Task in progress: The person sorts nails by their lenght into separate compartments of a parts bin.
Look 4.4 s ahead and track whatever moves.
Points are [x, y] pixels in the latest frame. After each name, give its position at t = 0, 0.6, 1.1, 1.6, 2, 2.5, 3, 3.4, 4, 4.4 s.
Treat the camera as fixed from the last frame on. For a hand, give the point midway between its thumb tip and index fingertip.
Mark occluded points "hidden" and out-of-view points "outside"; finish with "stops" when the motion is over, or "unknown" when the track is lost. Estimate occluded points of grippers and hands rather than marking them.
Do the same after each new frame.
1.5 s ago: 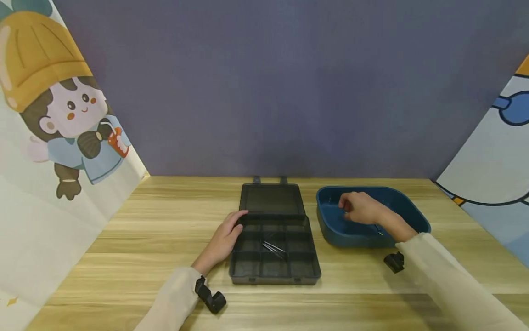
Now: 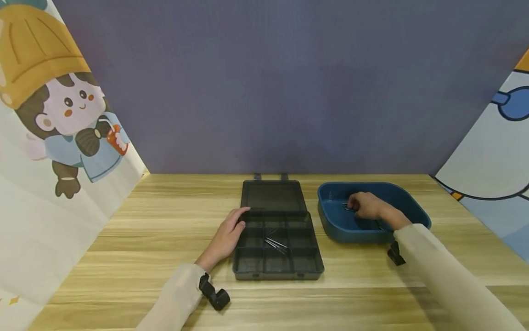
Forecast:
long silver nail: [348, 207] [349, 211] [349, 211] [351, 207] [351, 207] [349, 212] [340, 213] [328, 215] [303, 218] [293, 222]
right hand: [356, 214] [355, 216] [356, 215] [358, 211] [358, 211] [356, 216] [347, 217] [334, 218] [309, 221] [299, 224]

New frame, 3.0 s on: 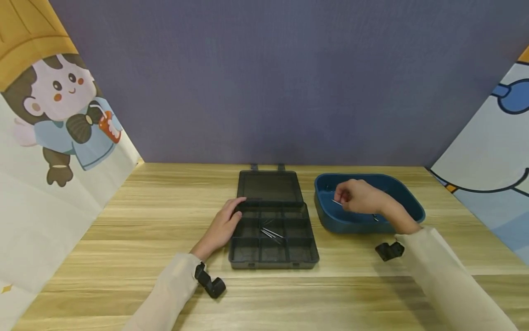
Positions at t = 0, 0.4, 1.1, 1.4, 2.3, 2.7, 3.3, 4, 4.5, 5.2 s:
long silver nail: [337, 202] [325, 204] [301, 207] [291, 211] [273, 217] [271, 220] [267, 232] hidden hidden hidden
right hand: [344, 206] [331, 207] [307, 210] [297, 213] [278, 220] [275, 222] [276, 221] [293, 213] [313, 207] [338, 197]

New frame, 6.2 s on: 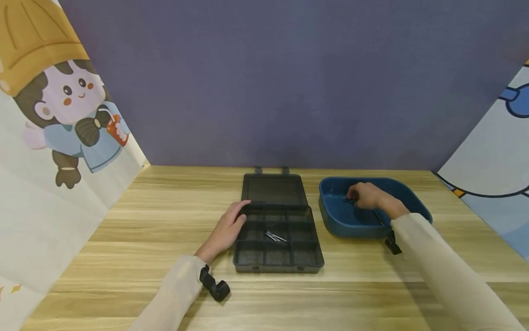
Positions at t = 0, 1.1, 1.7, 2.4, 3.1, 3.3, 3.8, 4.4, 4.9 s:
long silver nail: hidden [350, 205] [350, 202] [351, 198] [342, 195] [339, 198] [328, 204] [310, 209] [299, 214]
right hand: [356, 203] [358, 207] [356, 205] [356, 201] [348, 199] [344, 201] [334, 207] [317, 212] [305, 216]

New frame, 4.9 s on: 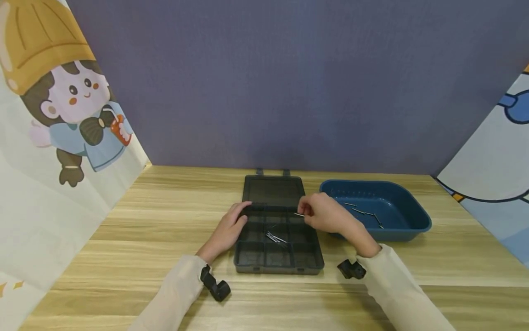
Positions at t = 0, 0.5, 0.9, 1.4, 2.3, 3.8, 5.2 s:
long silver nail: [299, 215] [289, 219] [283, 221] [277, 227] [272, 235] hidden hidden
right hand: [306, 218] [294, 222] [288, 224] [281, 230] [276, 229] [308, 218] [361, 202]

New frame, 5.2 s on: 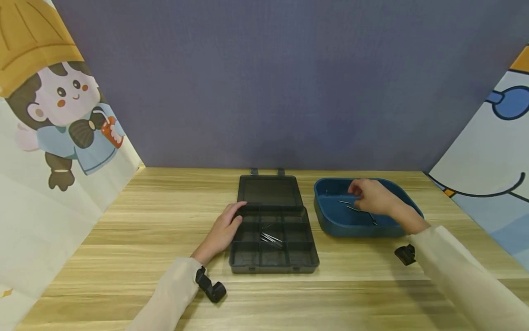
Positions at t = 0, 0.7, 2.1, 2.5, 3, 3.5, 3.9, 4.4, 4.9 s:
short silver nail: hidden hidden hidden hidden [359, 212] [365, 208] [367, 202] [360, 204] [343, 208]
right hand: [355, 200] [365, 208] [364, 213] [363, 213] [364, 214] [370, 209] [372, 205] [363, 208] [348, 211]

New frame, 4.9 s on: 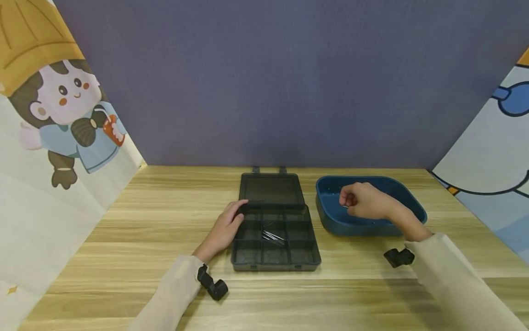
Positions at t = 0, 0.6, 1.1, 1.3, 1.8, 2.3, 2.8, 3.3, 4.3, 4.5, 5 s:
short silver nail: [345, 207] [328, 211] [311, 214] [305, 217] [298, 221] [295, 226] [294, 226] [291, 239] stops
right hand: [350, 210] [331, 215] [315, 217] [310, 219] [302, 223] [299, 227] [299, 228] [299, 226] [330, 209] [344, 206] [363, 211]

